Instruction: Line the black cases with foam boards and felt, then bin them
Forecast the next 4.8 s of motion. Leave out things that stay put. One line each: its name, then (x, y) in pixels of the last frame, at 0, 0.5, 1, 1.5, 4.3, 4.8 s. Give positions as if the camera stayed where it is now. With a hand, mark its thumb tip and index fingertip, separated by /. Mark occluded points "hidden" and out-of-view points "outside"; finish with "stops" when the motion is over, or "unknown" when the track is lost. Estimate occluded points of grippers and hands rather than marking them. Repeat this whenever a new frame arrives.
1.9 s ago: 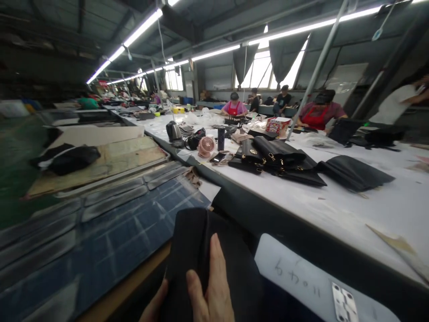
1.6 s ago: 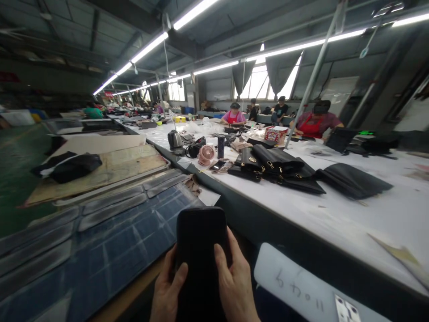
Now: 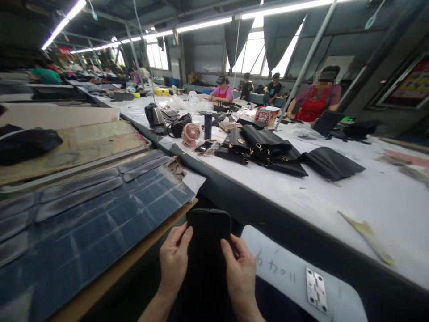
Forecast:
black leather case with gold hardware: (208, 259) (210, 258) (217, 253) (223, 254) hidden (184, 263)
left hand: (191, 229)/(192, 221) (194, 230)/(194, 221) (210, 237)/(205, 218) (221, 236)/(217, 216) unknown
right hand: (224, 239)/(223, 235) (228, 233)/(226, 239) (235, 230)/(245, 214) (239, 229)/(239, 228) (214, 295)/(219, 282) (203, 261)/(206, 243)

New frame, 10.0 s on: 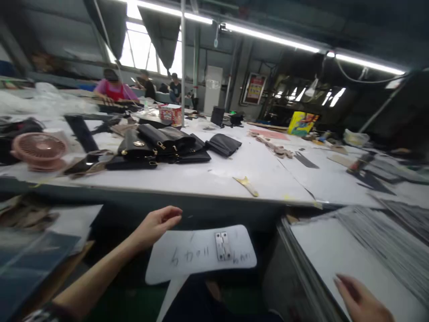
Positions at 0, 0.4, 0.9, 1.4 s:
left hand: (180, 218)/(182, 216) (166, 183)/(163, 183) (166, 182)/(162, 182) (163, 177)/(162, 172)

